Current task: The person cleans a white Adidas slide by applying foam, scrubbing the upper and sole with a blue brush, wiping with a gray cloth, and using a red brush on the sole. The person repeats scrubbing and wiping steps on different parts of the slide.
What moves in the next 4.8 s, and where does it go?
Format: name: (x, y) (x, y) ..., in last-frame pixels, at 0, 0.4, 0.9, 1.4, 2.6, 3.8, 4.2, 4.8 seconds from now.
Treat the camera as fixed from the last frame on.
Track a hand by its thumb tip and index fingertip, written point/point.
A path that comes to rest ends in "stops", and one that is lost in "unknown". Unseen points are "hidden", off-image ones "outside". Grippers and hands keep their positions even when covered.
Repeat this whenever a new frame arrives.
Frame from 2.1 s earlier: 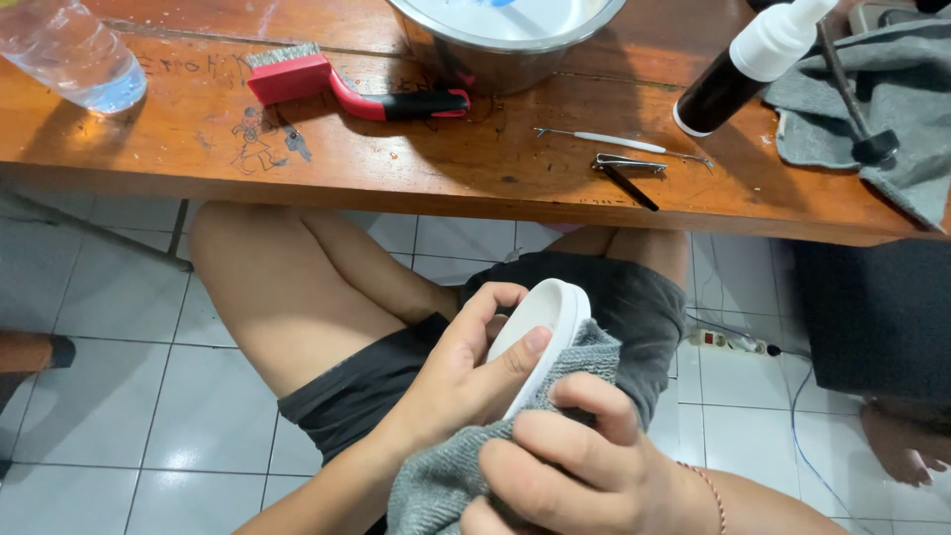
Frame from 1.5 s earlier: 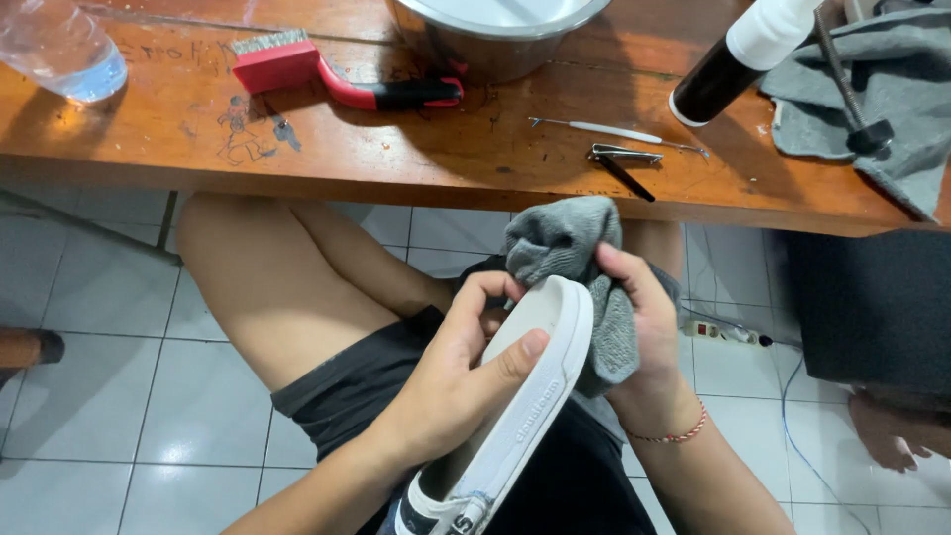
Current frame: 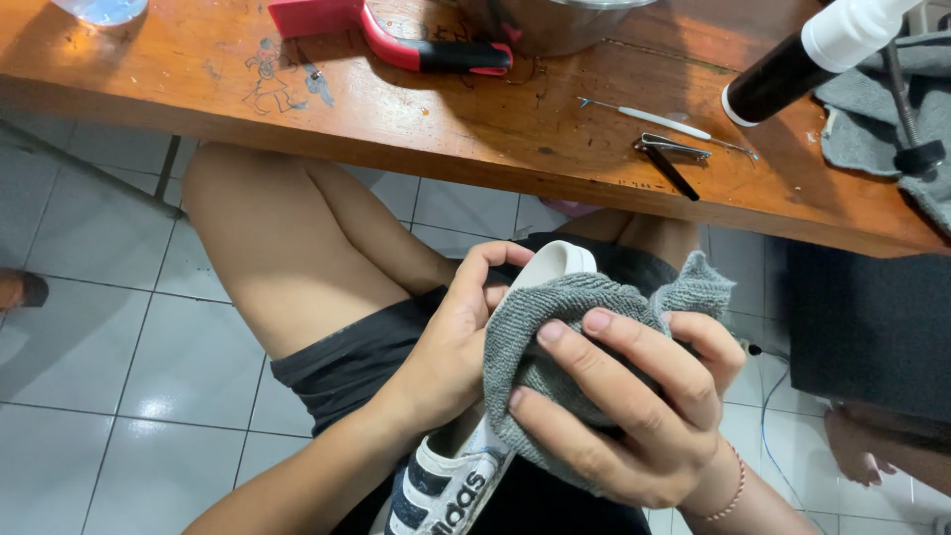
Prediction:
white Adidas slide with navy stripes: (478, 438) (534, 410) (495, 413) (477, 440) (484, 323) (855, 373) (793, 351) (701, 326)
gray wiping cloth: (582, 349) (571, 268) (589, 352) (561, 364) (594, 383) (625, 366) (625, 403) (618, 415)
left hand: (540, 312)/(535, 266) (573, 337)/(537, 237) (552, 312)/(563, 304) (553, 305)/(556, 298) (572, 231)/(539, 219) (589, 357)/(594, 307) (586, 370)/(583, 341) (630, 376)/(633, 328)
right hand: (555, 416)/(541, 382) (630, 270)/(632, 243) (561, 440)/(543, 404) (551, 430)/(518, 409) (610, 336)/(596, 305) outside outside/(949, 351) (862, 369)/(848, 343)

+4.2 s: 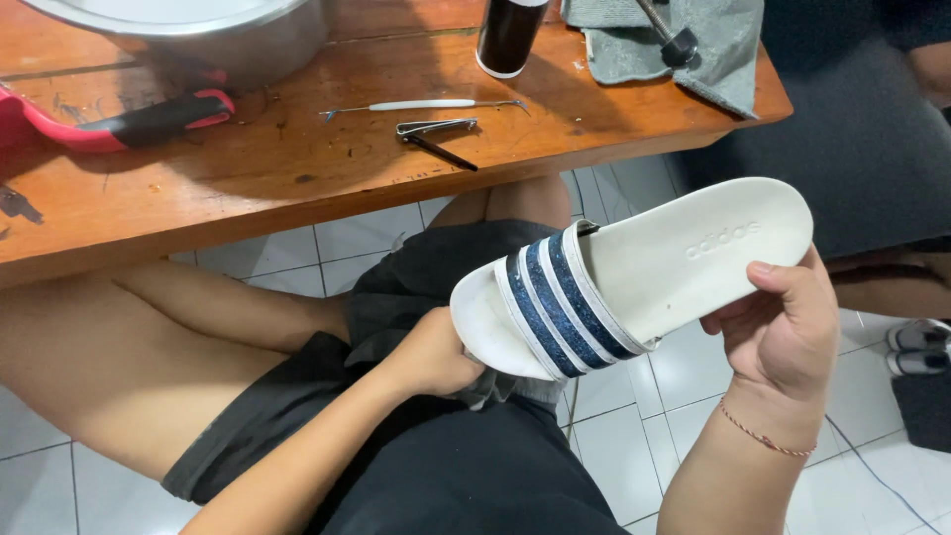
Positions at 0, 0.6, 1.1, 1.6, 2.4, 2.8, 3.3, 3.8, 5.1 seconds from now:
white Adidas slide with navy stripes: (632, 279) (536, 291) (380, 330) (234, 395) (211, 393) (294, 372) (281, 357) (264, 365) (207, 402)
gray wiping cloth: (505, 386) (471, 414) (457, 419) (442, 425) stops
black foam bottle with white pump: (511, 33) (511, 33) (511, 33) (511, 33) (511, 33) (511, 33) (511, 33) (511, 33) (196, 424)
left hand: (477, 363)/(459, 339) (486, 365)/(481, 316) (447, 371)/(478, 327) (298, 418)/(322, 359) (241, 534)/(294, 496) (200, 525)/(111, 485) (288, 422)/(236, 385) (303, 382)/(288, 366) (272, 432)/(254, 411)
right hand: (760, 270)/(747, 231) (676, 279)/(663, 257) (480, 394)/(506, 310) (341, 466)/(350, 367) (336, 386)/(303, 363) (404, 360)/(410, 327) (422, 352)/(423, 322) (550, 128)/(535, 179) (370, 302)/(410, 235)

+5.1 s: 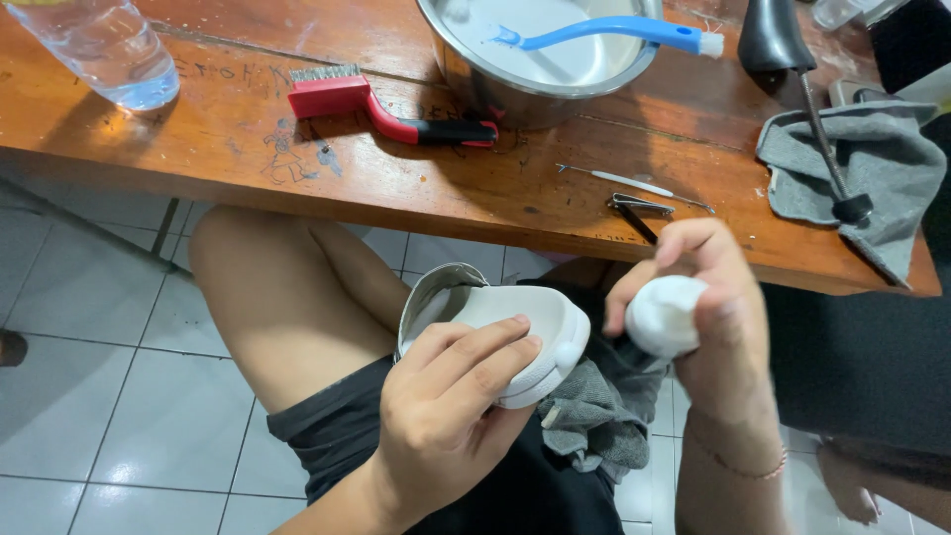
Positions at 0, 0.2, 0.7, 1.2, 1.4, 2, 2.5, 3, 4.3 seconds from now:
white Adidas slide with navy stripes: (493, 327) (483, 326) (426, 324) (412, 341) (411, 339) (410, 342) (426, 348) (468, 342) (504, 355)
black foam bottle with white pump: (663, 318) (791, 174) (776, 143) stops
red scrub brush with black grip: (386, 119) (386, 119) (386, 119) (417, 52) outside (563, 6) outside (633, 333) (652, 357)
left hand: (530, 367)/(533, 345) (518, 365)/(513, 344) (463, 347)/(450, 326) (452, 357)/(431, 332) (454, 359)/(432, 336) (453, 357)/(430, 337) (475, 358)/(451, 320) (503, 386)/(517, 349) (521, 428)/(532, 406)
right hand: (716, 289)/(673, 259) (814, 130)/(830, 115) (721, 160)/(688, 189) (443, 107)/(428, 48) outside (568, 12)/(574, 20) outside (602, 300)/(641, 301) (652, 345)/(660, 357)

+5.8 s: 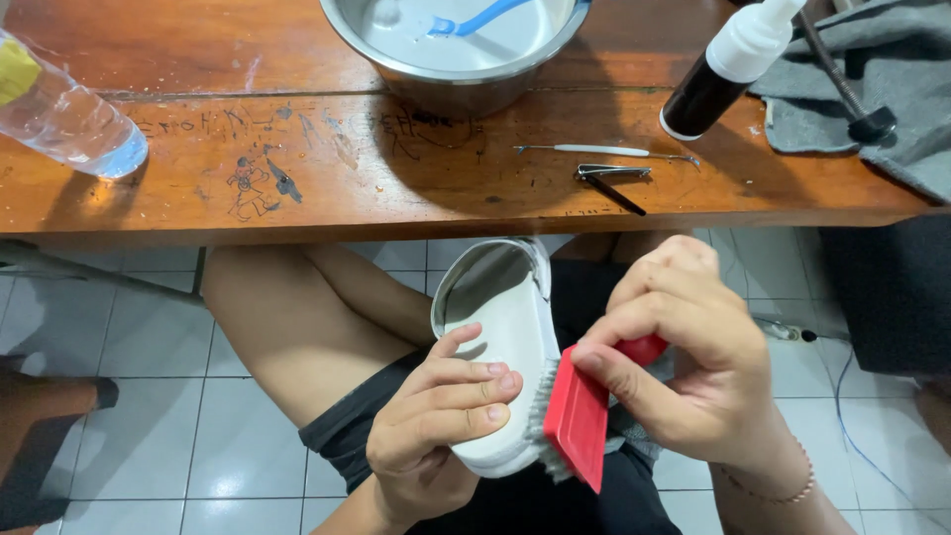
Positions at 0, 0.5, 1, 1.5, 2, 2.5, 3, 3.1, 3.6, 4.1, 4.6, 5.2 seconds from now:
white Adidas slide with navy stripes: (499, 348) (498, 350) (469, 343) (461, 341) (481, 350) (495, 356) (497, 352) (493, 354) (474, 347) (461, 342) (450, 356) (445, 356)
red scrub brush with black grip: (594, 394) (588, 413) (588, 386) (610, 313) (592, 358) (604, 408) (590, 397) (589, 342) (575, 437) (604, 347) (593, 307) (577, 288)
left hand: (495, 431)/(506, 428) (485, 432)/(502, 423) (488, 409)/(504, 393) (479, 405)/(503, 391) (485, 420)/(497, 409) (495, 417)/(500, 416) (491, 420)/(499, 416) (490, 421)/(498, 420) (479, 406)/(484, 403) (483, 383)/(498, 371) (466, 390)/(491, 371) (455, 380)/(478, 361)
right hand: (581, 337)/(587, 349) (572, 346)/(585, 359) (574, 348)/(593, 347) (594, 308)/(615, 312) (591, 325)/(596, 338) (579, 344)/(591, 359) (575, 339)/(590, 350) (580, 308)/(597, 326) (605, 366)/(612, 360) (597, 312)/(611, 321) (577, 296)/(600, 299) (567, 273)/(586, 281)

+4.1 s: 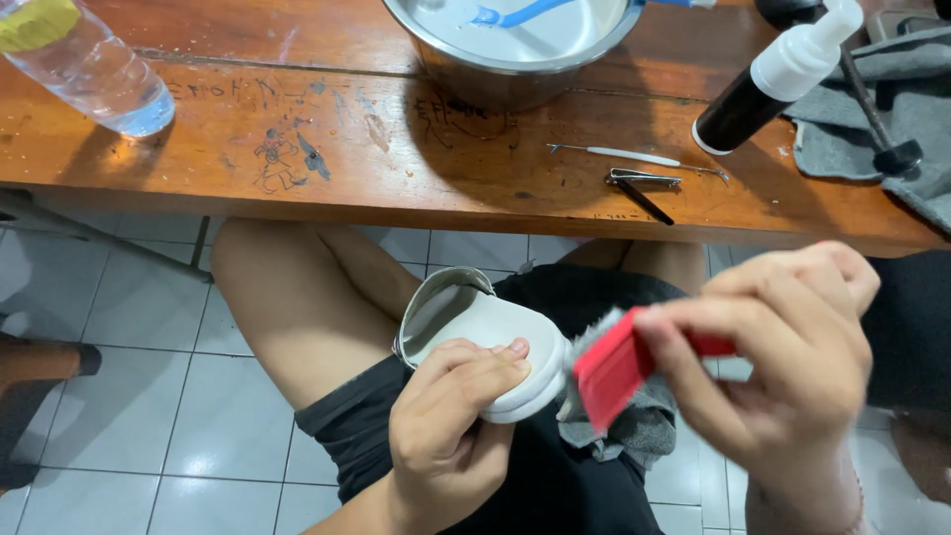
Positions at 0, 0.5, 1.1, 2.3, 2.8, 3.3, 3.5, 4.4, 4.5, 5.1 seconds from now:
white Adidas slide with navy stripes: (487, 336) (477, 350) (470, 349) (461, 332) (457, 335) (463, 337) (463, 341) (458, 337) (456, 333) (466, 343)
red scrub brush with black grip: (639, 354) (630, 312) (612, 292) (621, 277) (587, 315) (556, 380) (614, 308) (588, 351) (534, 404) (570, 380)
left hand: (506, 379)/(525, 369) (490, 386)/(519, 368) (477, 374)/(505, 357) (502, 353)/(495, 335) (486, 372)/(497, 348) (479, 376)/(491, 352) (485, 375)/(490, 354) (501, 369)/(492, 347) (510, 376)/(491, 348) (488, 383)/(500, 368)
right hand: (635, 317)/(647, 328) (615, 299)/(637, 304) (603, 275)/(621, 285) (596, 261)/(629, 282) (568, 281)/(606, 303) (570, 311)/(580, 312) (610, 272)/(625, 289) (596, 308)/(615, 316) (558, 347)/(577, 353) (572, 324)/(597, 332)

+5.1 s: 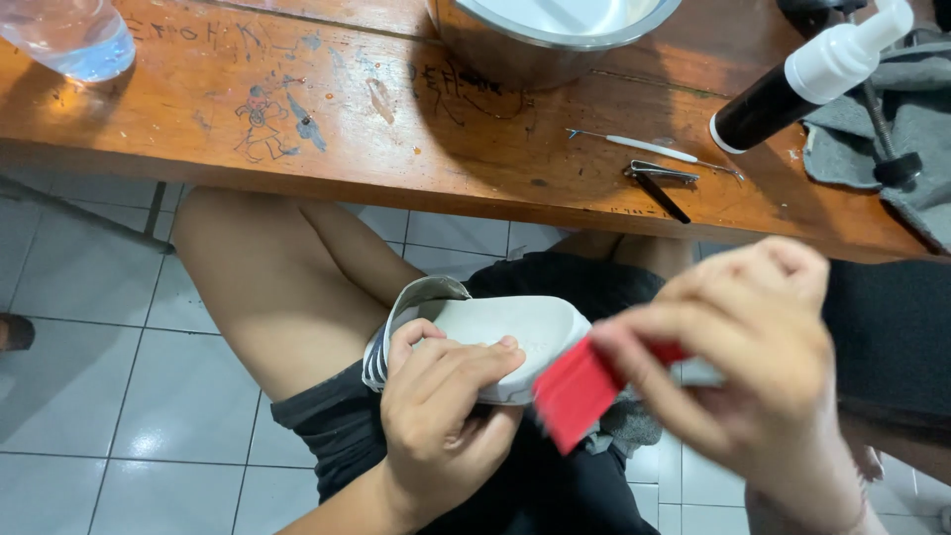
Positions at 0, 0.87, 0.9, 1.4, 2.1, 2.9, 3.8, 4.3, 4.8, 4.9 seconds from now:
white Adidas slide with navy stripes: (478, 334) (499, 352) (502, 355) (525, 375) (537, 403) (522, 371) (510, 363) (542, 413) (535, 394) (540, 397)
red scrub brush with black grip: (594, 379) (595, 469) (617, 448) (658, 451) (636, 361) (644, 434) (671, 360) (621, 341) (649, 400) (635, 363)
left hand: (499, 377)/(515, 362) (508, 416)/(507, 414) (504, 419)/(507, 417) (499, 450)/(515, 455) (493, 467)/(503, 459) (518, 432)/(524, 431) (518, 419)/(513, 409) (515, 532)/(528, 478) (511, 477)/(520, 455) (508, 473)/(521, 452)
right hand: (600, 321)/(623, 331) (601, 420)/(625, 426) (622, 378)/(637, 387) (647, 360)/(648, 374) (626, 328)/(634, 353) (639, 389)/(644, 387) (676, 333)/(685, 334) (619, 317)/(620, 340) (634, 348)/(632, 363) (621, 326)/(625, 345)

